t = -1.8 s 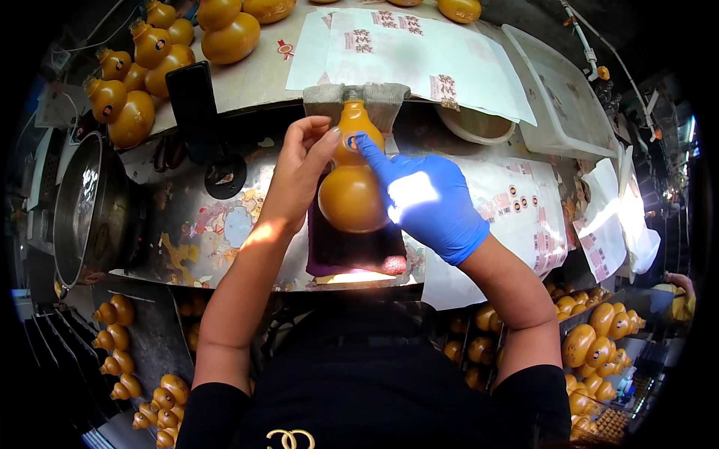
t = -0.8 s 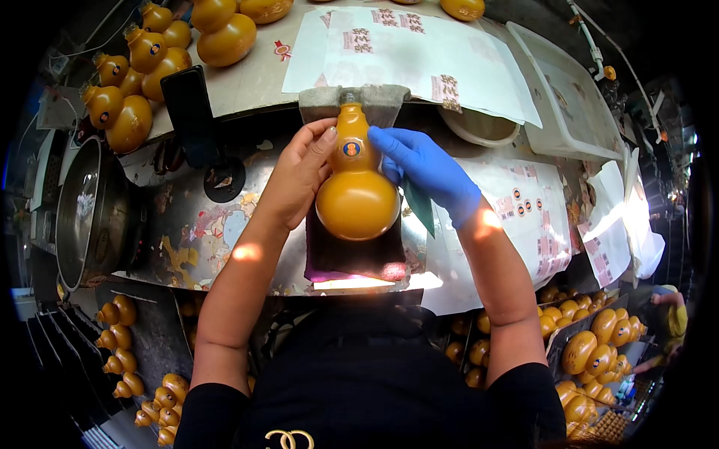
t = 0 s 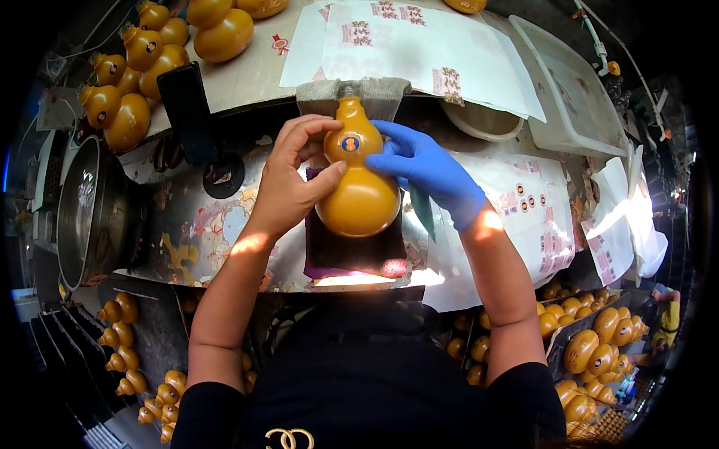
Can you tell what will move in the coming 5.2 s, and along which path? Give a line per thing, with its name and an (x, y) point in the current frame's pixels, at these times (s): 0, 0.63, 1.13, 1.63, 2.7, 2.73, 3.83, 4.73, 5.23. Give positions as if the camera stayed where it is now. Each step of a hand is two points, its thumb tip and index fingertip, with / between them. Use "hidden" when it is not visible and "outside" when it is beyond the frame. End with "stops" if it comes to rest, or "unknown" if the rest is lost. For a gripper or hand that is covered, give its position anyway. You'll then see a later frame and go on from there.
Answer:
green plastic scraper: (421, 208) (413, 210) (427, 209) (500, 193) (426, 180) (421, 192) (415, 194) (413, 206) (411, 209)
small round blue and orange decal: (351, 143) (351, 143) (356, 135) (441, 113) hidden hidden (354, 141) stops
left hand: (342, 165)/(339, 126) (345, 157)/(340, 145) (350, 148)/(346, 134) (323, 133)/(325, 134) (321, 125)/(323, 112) (323, 124)/(327, 112) (348, 141)/(336, 117) (345, 142)/(338, 117) (341, 136)/(338, 117)
right hand: (370, 159)/(362, 136) (366, 160)/(360, 132) (377, 134)/(373, 136) (468, 115)/(459, 113) (386, 122)/(378, 107) (385, 131)/(373, 115) (365, 121)/(369, 141) (363, 138)/(361, 145) (366, 133)/(361, 143)

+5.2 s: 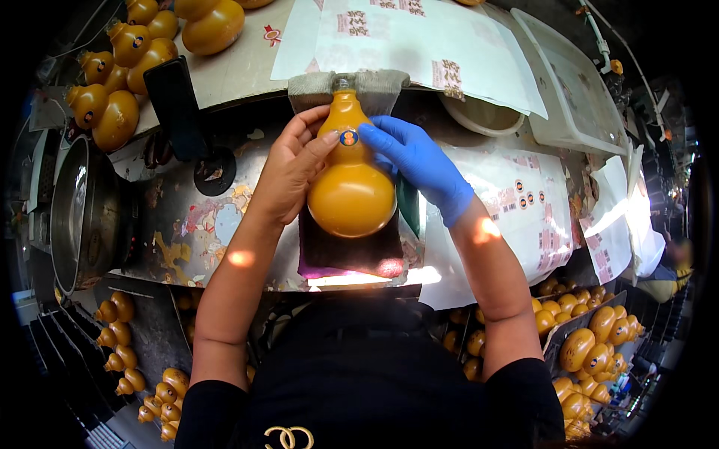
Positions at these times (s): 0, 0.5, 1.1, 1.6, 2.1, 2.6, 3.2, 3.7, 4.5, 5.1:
green plastic scraper: (409, 207) (407, 205) (408, 205) (408, 210) (415, 175) (365, 111) (379, 96) (390, 121) (413, 158) (402, 170)
left hand: (336, 131)/(333, 110) (337, 128)/(333, 110) (330, 129)/(334, 112) (339, 140)/(335, 113) (330, 138)/(335, 110) (351, 151)/(336, 110) (344, 120)/(339, 110) (334, 118)/(338, 112) (347, 109)/(344, 110) (341, 122)/(346, 114)
right hand: (362, 127)/(356, 137) (355, 131)/(355, 138) (368, 130)/(357, 137) (355, 141)/(358, 137) (417, 113)/(391, 128) (363, 110)/(362, 89) (369, 95)/(389, 78) (384, 112)/(402, 97) (414, 102)/(388, 132) (358, 120)/(360, 148)

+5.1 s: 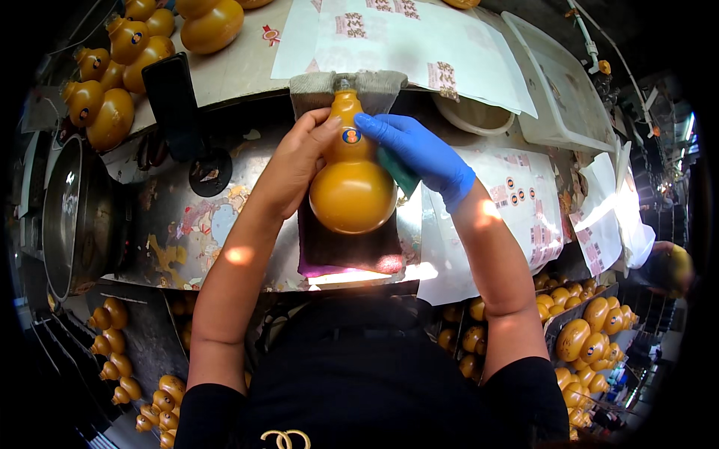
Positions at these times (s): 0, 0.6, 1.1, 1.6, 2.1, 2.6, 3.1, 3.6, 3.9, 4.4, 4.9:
yellow gourd-shaped bottle: (352, 168) (350, 167) (352, 170) (352, 172) (351, 171) (347, 168) (349, 161) (348, 157) (348, 156) stops
green plastic scraper: (400, 168) (395, 174) (396, 171) (398, 172) (405, 155) (404, 122) (450, 153) (450, 232) (434, 241) (417, 252) (416, 255)
small round blue and orange decal: (351, 136) (346, 134) (344, 138) (353, 140) (350, 139) (344, 138) (346, 127) (347, 121) (346, 122) (342, 118) (342, 116)
clear decal with Chinese characters: (443, 79) (443, 79) (443, 79) (443, 79) (443, 79) (443, 79) (451, 100) (358, 192) (355, 183) stops
left hand: (341, 122)/(344, 114) (346, 135)/(343, 115) (358, 146)/(344, 114) (343, 126)/(346, 117) (333, 120)/(352, 118) (341, 111)/(354, 122) (270, 136)/(291, 129) (338, 190)/(318, 146) (338, 198)/(314, 149) (332, 202)/(312, 154) (334, 207)/(316, 153)
right hand: (358, 120)/(358, 147) (357, 123)/(358, 147) (342, 124)/(358, 146) (357, 118)/(357, 147) (396, 111)/(374, 130) (421, 101)/(410, 100) (449, 97)/(448, 100) (385, 197)/(390, 193) (392, 177)/(382, 170) (377, 192)/(366, 181) (375, 200)/(367, 179)

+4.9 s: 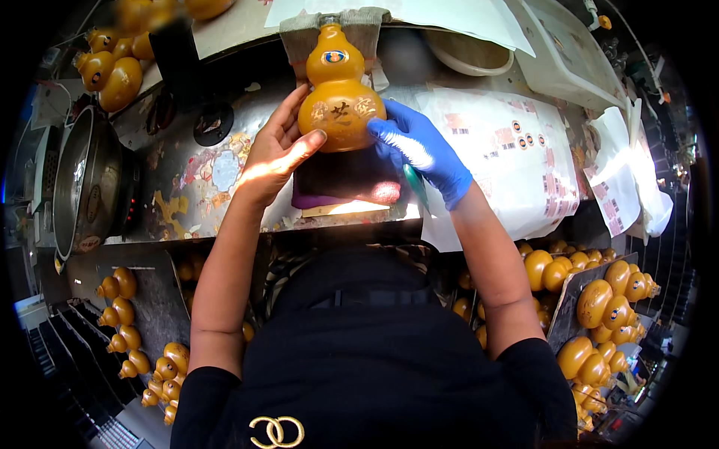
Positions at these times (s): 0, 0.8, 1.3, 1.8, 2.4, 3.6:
green plastic scraper: (416, 186) (406, 172) (402, 169) (410, 161) (382, 149) (404, 149)
left hand: (323, 129)/(309, 90) (331, 114)/(313, 83) (318, 105)/(314, 85) (325, 126)/(310, 83) (328, 129)/(310, 85) (303, 99)/(318, 93)
right hand: (366, 124)/(362, 113) (380, 105)/(376, 109) (361, 105)/(368, 108) (402, 104)/(384, 109) (373, 149)/(390, 135) (379, 89)/(357, 112)

